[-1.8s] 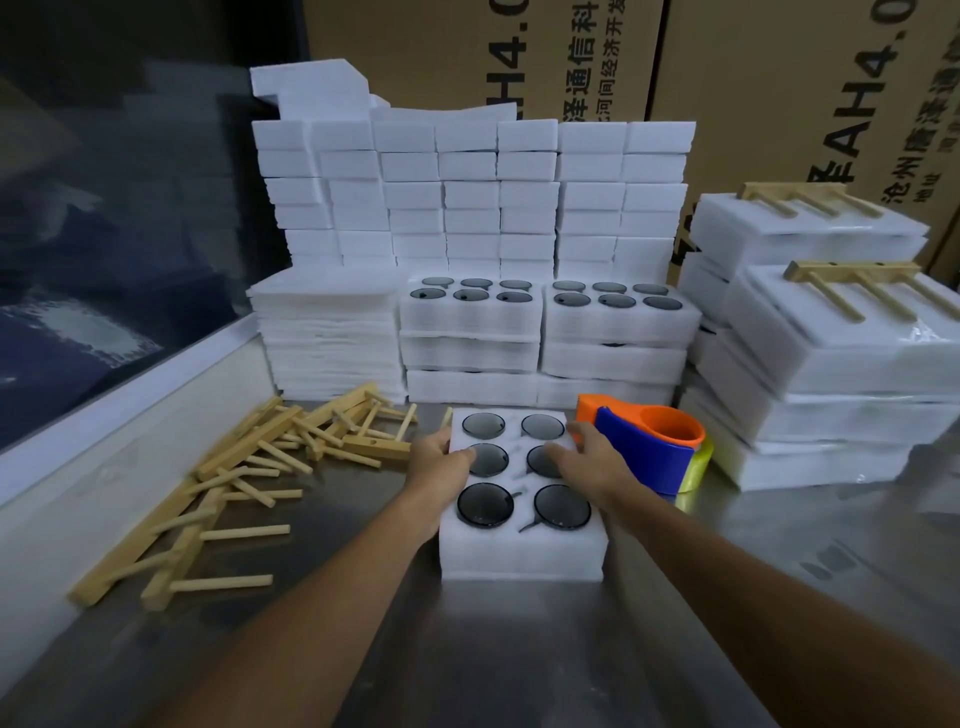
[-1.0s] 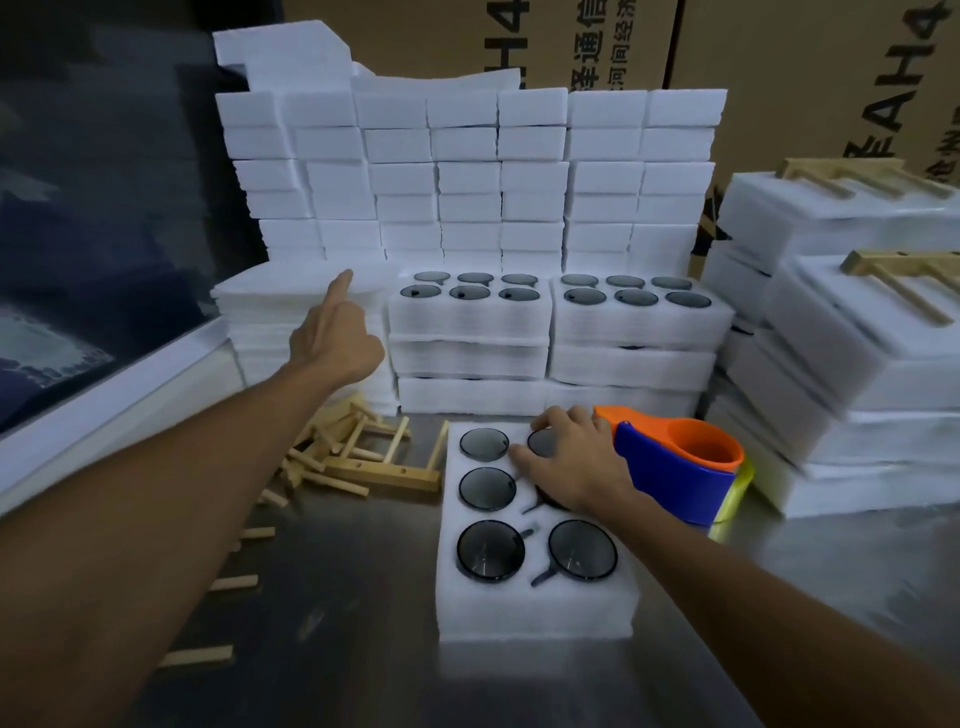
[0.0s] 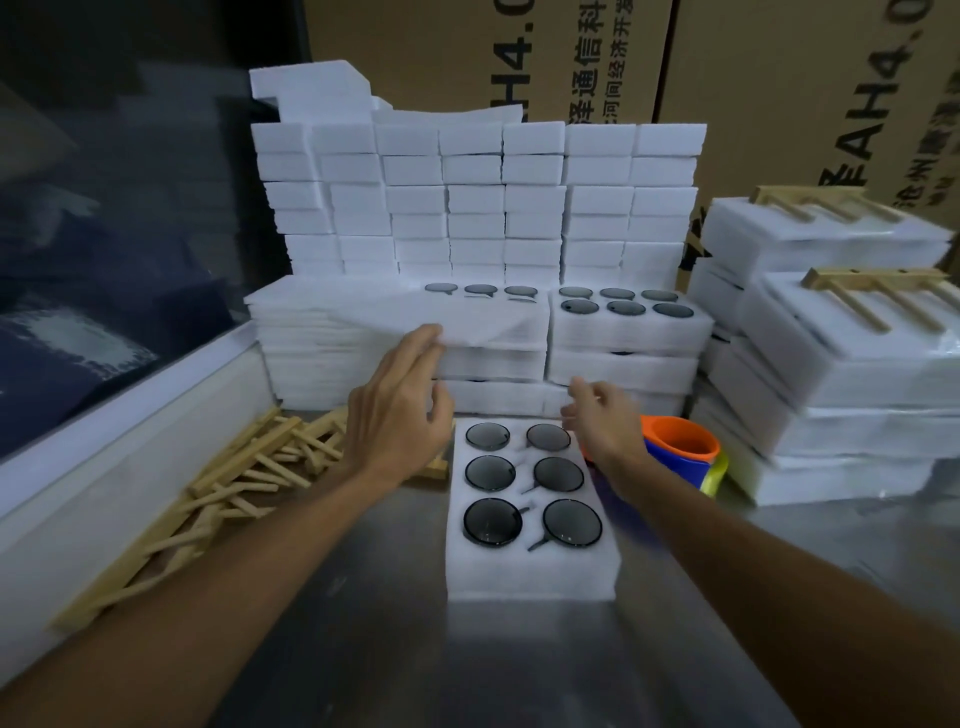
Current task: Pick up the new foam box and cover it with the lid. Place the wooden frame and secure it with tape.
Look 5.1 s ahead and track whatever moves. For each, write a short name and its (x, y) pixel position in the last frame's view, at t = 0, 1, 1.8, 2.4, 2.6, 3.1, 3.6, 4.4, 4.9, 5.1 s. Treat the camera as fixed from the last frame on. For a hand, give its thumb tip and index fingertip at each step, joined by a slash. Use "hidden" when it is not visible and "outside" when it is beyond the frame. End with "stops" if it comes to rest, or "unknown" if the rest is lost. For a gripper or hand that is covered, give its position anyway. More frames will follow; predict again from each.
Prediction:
thin white foam lid: (427, 315) (538, 443) (534, 484) (533, 491) (531, 491) (530, 495) (539, 501) stops
wooden frame with three pegs: (430, 470) (430, 470) (430, 470) (430, 470) (430, 470) (430, 470) (402, 466) (406, 404) (551, 450) (550, 448)
left hand: (435, 387)/(440, 347) (494, 450)/(459, 421) (474, 464)/(468, 477) (473, 466)/(467, 432) (481, 461)/(465, 434) (489, 458)/(464, 434) (399, 488)/(412, 449) (395, 422)/(392, 412) (477, 458)/(530, 451) (465, 456)/(527, 451)
right hand: (577, 377)/(566, 394) (565, 440)/(578, 428) (553, 459)/(570, 447) (557, 468)/(573, 460) (550, 467)/(553, 447) (513, 462)/(543, 427) (513, 463)/(542, 429) (512, 464)/(543, 430) (563, 424)/(561, 429) (592, 405)/(559, 428)

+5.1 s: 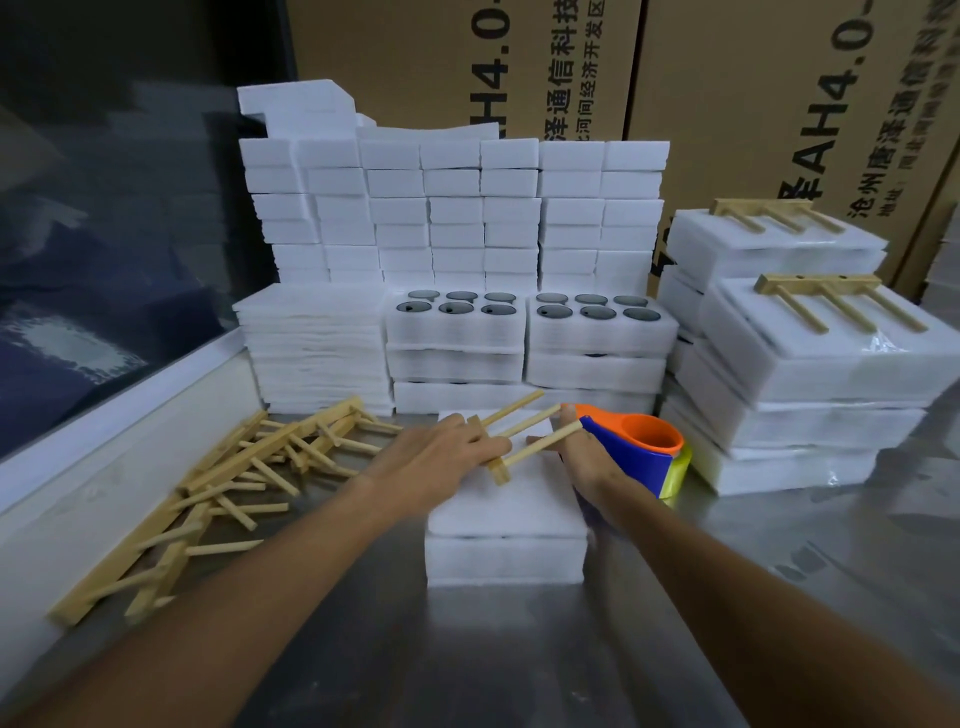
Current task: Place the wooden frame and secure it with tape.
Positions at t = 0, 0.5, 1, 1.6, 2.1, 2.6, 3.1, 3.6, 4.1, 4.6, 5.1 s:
wooden frame with three pegs: (513, 437) (492, 457) (487, 456) (487, 457) (488, 457) (488, 456) (473, 463) stops
blue and orange tape dispenser: (638, 452) (638, 452) (638, 452) (638, 452) (612, 452) (614, 452) (579, 391) (541, 383) (536, 422) (552, 399) (554, 398)
left hand: (444, 451)/(502, 446) (447, 457)/(483, 451) (464, 456)/(479, 457) (471, 456)/(479, 425) (476, 454)/(477, 425) (479, 452)/(469, 418) (506, 368)/(475, 348) (486, 361)/(516, 382) (508, 402)/(521, 401) (446, 328)/(482, 367) (476, 377)/(485, 385)
right hand: (563, 403)/(534, 425) (526, 446)/(531, 471) (508, 441)/(526, 450) (513, 443)/(531, 451) (587, 421)/(615, 407) (597, 437)/(636, 446) (573, 362)/(593, 380) (572, 323)/(542, 360) (576, 345)/(514, 397) (538, 342)/(540, 390) (525, 349)/(545, 387)

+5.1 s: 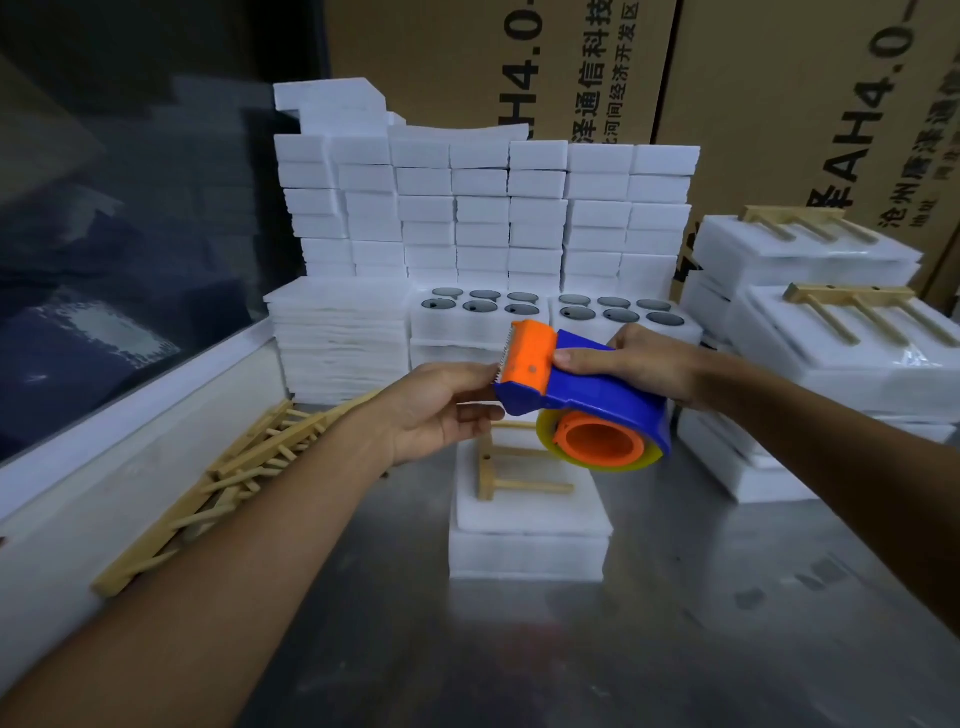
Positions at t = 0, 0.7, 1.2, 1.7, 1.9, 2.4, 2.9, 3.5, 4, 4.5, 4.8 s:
blue and orange tape dispenser: (586, 398) (609, 406) (569, 417) (568, 419) (569, 418) (570, 421) (571, 422) (629, 431) (709, 434) (692, 450) (665, 458)
left hand: (505, 375)/(514, 383) (416, 386)/(420, 389) (414, 439)/(411, 448) (439, 480)/(438, 485) (451, 477)/(443, 491) (452, 492)/(453, 494) (527, 481)/(482, 387) (522, 475)/(489, 401) stops
right hand: (557, 349)/(572, 387) (556, 372)/(598, 385) (505, 412)/(552, 398) (508, 415)/(550, 402) (506, 414)/(549, 402) (505, 414)/(549, 403) (507, 417)/(548, 406) (575, 413)/(614, 421) (653, 429)/(693, 430) (619, 457)/(666, 438) (597, 464)/(636, 443)

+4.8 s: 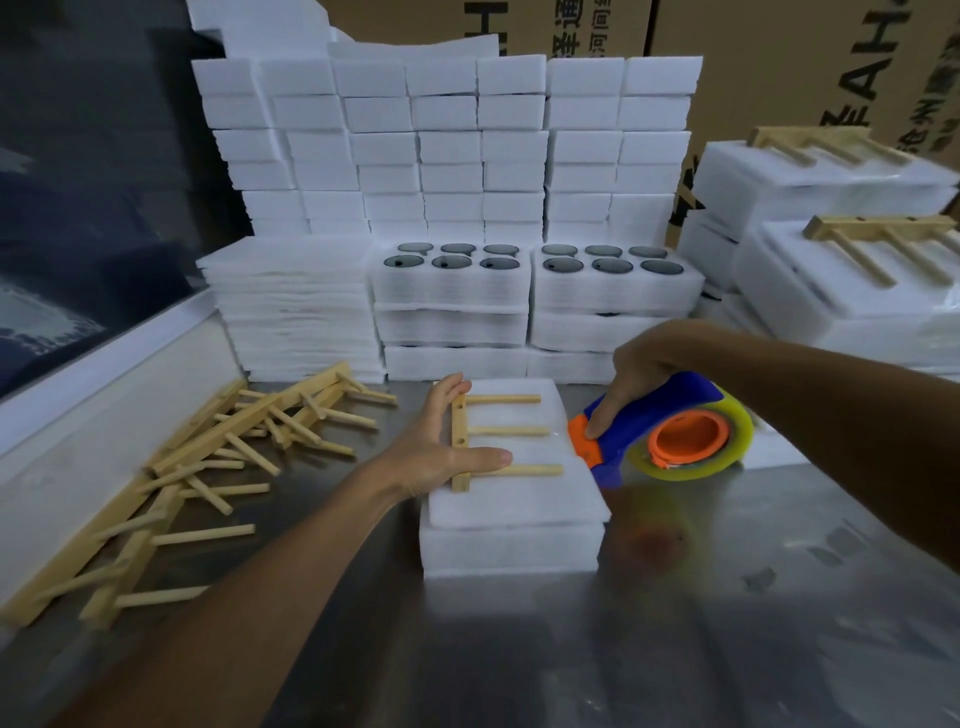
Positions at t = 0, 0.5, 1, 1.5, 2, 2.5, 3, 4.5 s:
blue and orange tape dispenser: (665, 428) (669, 427) (672, 426) (635, 428) (650, 392) (655, 416) (628, 430) (669, 436)
left hand: (505, 460)/(467, 377) (507, 461)/(467, 378) (504, 458)/(464, 378) (504, 458)/(465, 378) (504, 457)/(465, 376) (507, 461)/(468, 377) (504, 457)/(461, 376) (495, 464)/(447, 380)

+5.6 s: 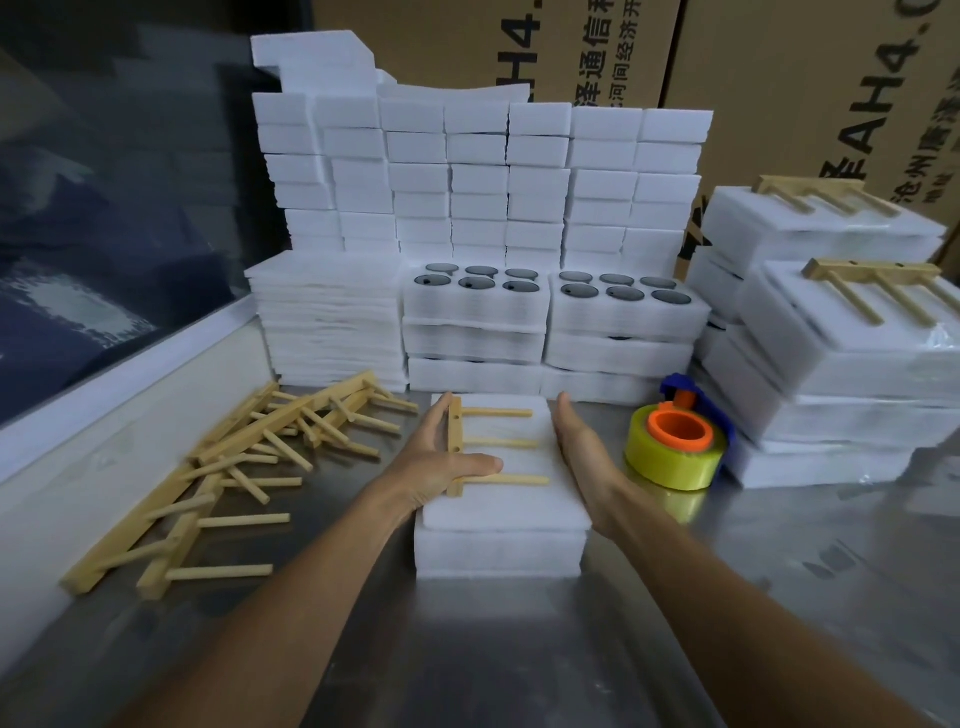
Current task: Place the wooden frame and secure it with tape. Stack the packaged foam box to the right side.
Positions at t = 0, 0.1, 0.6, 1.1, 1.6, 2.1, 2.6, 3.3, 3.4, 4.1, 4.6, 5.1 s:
white foam box with six glass cups: (499, 539) (498, 539) (499, 539) (498, 538) (498, 542) (505, 546) (574, 499) (847, 286) (851, 279) (847, 254) (850, 270) (861, 272)
thin white foam lid: (502, 461) (501, 461) (498, 459) (501, 460) (502, 465) (518, 467) (602, 428) (878, 227) (877, 224) (873, 210) (873, 225) (882, 225)
wooden frame with three pegs: (480, 443) (479, 443) (478, 442) (478, 441) (484, 446) (504, 442) (592, 392) (870, 203) (874, 198) (871, 184) (884, 193) (895, 191)
left hand: (497, 466)/(460, 393) (494, 452)/(454, 394) (432, 402)/(480, 414) (445, 407)/(452, 416) (450, 417)/(437, 466) (497, 458)/(473, 456) (486, 416)/(513, 443) (554, 492)/(552, 496) (553, 493)/(552, 496) (549, 493)/(546, 493) (544, 492)/(545, 492) (541, 497)/(543, 495)
right hand: (555, 392)/(507, 424) (556, 397)/(508, 428) (552, 401)/(504, 428) (531, 412)/(519, 424) (558, 452)/(543, 454) (583, 457)/(567, 442) (677, 435)/(644, 418) outside/(927, 262) outside/(932, 262) (934, 194)/(918, 253) (940, 218)/outside outside

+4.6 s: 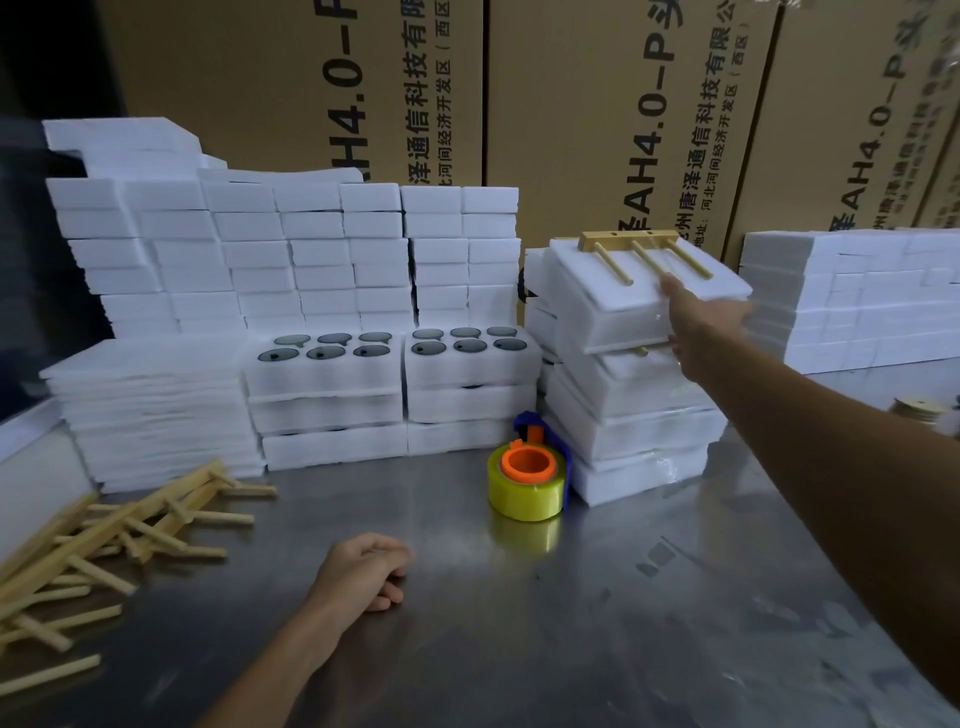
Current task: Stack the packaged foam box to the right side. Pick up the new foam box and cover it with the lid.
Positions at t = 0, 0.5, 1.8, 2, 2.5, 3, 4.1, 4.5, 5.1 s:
white foam box with six glass cups: (324, 362) (324, 362) (324, 362) (325, 363) (320, 352) (333, 437) (360, 558) (366, 558) (369, 557)
left hand: (404, 554)/(406, 553) (401, 560)/(404, 557) (282, 382)/(240, 370) (288, 359)/(246, 371) (267, 353)/(243, 364) (234, 417)/(225, 430) (310, 538)/(320, 503) (308, 537)/(321, 500) (267, 479)/(271, 462)
right hand: (666, 271)/(729, 307) (691, 297)/(702, 318) (389, 363)/(410, 353) (387, 358)/(412, 341) (383, 349)/(396, 335) (421, 392)/(428, 413) (405, 505)/(414, 494) (406, 519)/(393, 489) (430, 492)/(427, 508)

